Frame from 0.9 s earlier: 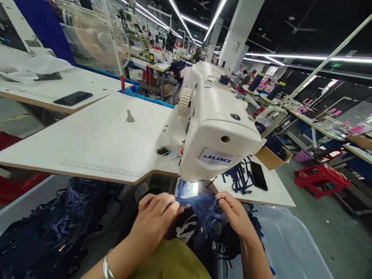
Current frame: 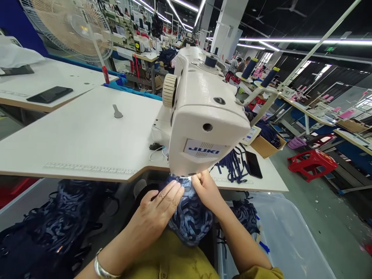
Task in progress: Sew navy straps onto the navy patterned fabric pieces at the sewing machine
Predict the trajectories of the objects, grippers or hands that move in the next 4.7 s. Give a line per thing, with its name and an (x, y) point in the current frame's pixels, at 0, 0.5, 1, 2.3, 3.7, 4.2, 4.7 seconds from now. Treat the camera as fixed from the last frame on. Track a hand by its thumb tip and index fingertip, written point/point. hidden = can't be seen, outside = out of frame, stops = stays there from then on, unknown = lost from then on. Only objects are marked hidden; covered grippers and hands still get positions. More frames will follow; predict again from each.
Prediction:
navy patterned fabric piece: (189, 212) (190, 210) (185, 205) (190, 202) (191, 197) (184, 206) (186, 201)
left hand: (167, 205)/(185, 192) (167, 203)/(183, 189) (164, 201)/(183, 185) (187, 210)/(186, 188) (176, 206)/(189, 196) (171, 206)/(186, 198) (175, 208)/(190, 199)
right hand: (194, 176)/(193, 176) (193, 175)/(194, 178) (191, 174)/(191, 175) (201, 177)/(199, 178) (209, 169)/(207, 170) (199, 177)/(199, 175) (191, 180)/(192, 180)

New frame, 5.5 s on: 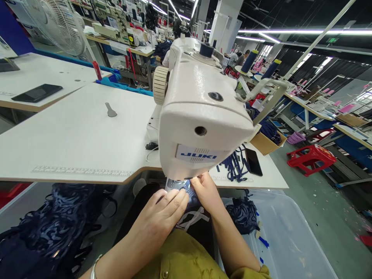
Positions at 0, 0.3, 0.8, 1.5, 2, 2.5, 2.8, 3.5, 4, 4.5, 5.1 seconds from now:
navy patterned fabric piece: (185, 197) (185, 194) (187, 195) (184, 195) (184, 198) (186, 198) (187, 197) (181, 197) (168, 209) (138, 210) (176, 224)
navy strap: hidden hidden hidden hidden hidden hidden hidden hidden hidden (214, 188) (178, 204)
left hand: (178, 210)/(191, 199) (180, 205)/(189, 193) (185, 200)/(188, 186) (186, 200)/(186, 186) (184, 201)/(185, 187) (186, 201)/(188, 189) (187, 199)/(188, 186) (180, 206)/(180, 189) (124, 216)/(121, 227) (61, 205)/(68, 201) (175, 210)/(176, 205)
right hand: (191, 176)/(191, 177) (186, 173)/(183, 174) (184, 168)/(178, 164) (184, 169)/(181, 159) (185, 167)/(177, 166) (188, 169)/(181, 169) (187, 168)/(180, 166) (183, 169)/(180, 162) (180, 168)/(177, 159) (255, 170)/(259, 173) (182, 207)/(178, 205)

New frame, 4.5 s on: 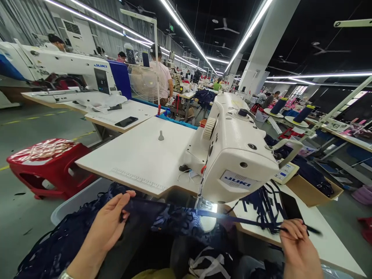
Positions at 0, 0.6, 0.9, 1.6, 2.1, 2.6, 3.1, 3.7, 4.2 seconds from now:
navy patterned fabric piece: (174, 220) (205, 247) (202, 256) (205, 264) (206, 271) (207, 254) (209, 255) (211, 259) (206, 252)
navy strap: (244, 221) (208, 226) (206, 230) (206, 242) (210, 250) (216, 225) (231, 235) (229, 236) (220, 220)
left hand: (135, 196)/(134, 195) (205, 229)/(205, 227) (201, 230)/(201, 236) (197, 248)/(198, 259) (204, 261)/(204, 275) (204, 236)/(202, 235) (211, 239)/(210, 238) (206, 244)/(211, 248) (206, 235)/(200, 229)
right hand: (295, 218)/(300, 223) (211, 231)/(207, 228) (210, 231)/(207, 229) (209, 246)/(204, 250) (212, 243)/(209, 247) (230, 235)/(223, 234) (217, 238)/(218, 240) (215, 242)/(217, 240) (213, 227)/(212, 225)

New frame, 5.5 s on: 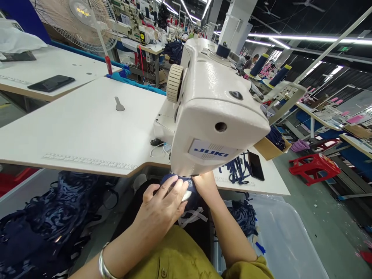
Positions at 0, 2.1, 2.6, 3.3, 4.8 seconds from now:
navy patterned fabric piece: (184, 194) (201, 218) (190, 226) (179, 214) (185, 199)
left hand: (186, 198)/(190, 184) (159, 225)/(160, 229) (178, 210)/(179, 213) (179, 218)/(180, 214) (172, 196)/(186, 185)

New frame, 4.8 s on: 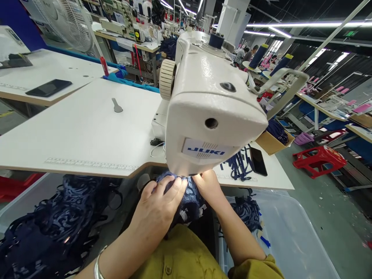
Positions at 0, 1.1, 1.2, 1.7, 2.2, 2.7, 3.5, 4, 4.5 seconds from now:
navy patterned fabric piece: (186, 198) (186, 197) (186, 197) (186, 199) (185, 198) (182, 197) (179, 192) (194, 200) (186, 218)
left hand: (173, 196)/(186, 184) (172, 194)/(185, 184) (177, 194)/(186, 184) (173, 199)/(189, 185) (174, 199)/(187, 185) (174, 199)/(187, 185) (171, 198)/(184, 185) (186, 213)/(191, 192) (186, 196)/(184, 187)
right hand: (195, 170)/(190, 167) (194, 171)/(189, 172) (194, 171)/(190, 173) (194, 175)/(194, 175) (195, 173)/(195, 173) (195, 172)/(193, 172) (198, 172)/(191, 175) (220, 181)/(209, 180) (227, 158)/(225, 156)

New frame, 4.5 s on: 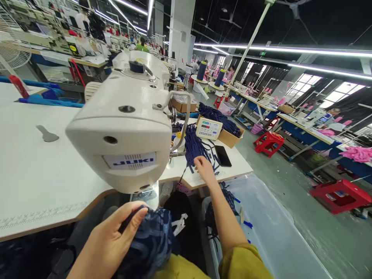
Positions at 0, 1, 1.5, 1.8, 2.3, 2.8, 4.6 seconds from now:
navy patterned fabric piece: (150, 239) (136, 237) (139, 237) (140, 235) (143, 233) (148, 228) (150, 225)
navy strap: (192, 164) (167, 182) (165, 184) (165, 184) (157, 190) hidden hidden
left hand: (147, 214)/(146, 206) (137, 226)/(145, 211) (136, 227)/(151, 213) (136, 228)/(154, 213) (145, 220)/(154, 209) (147, 211)/(153, 200) (151, 212)/(154, 198)
right hand: (189, 163)/(188, 162) (158, 190)/(155, 188) (153, 196)/(154, 189) (154, 195)/(155, 189) (156, 185)/(157, 181) (152, 179)/(148, 180) unknown

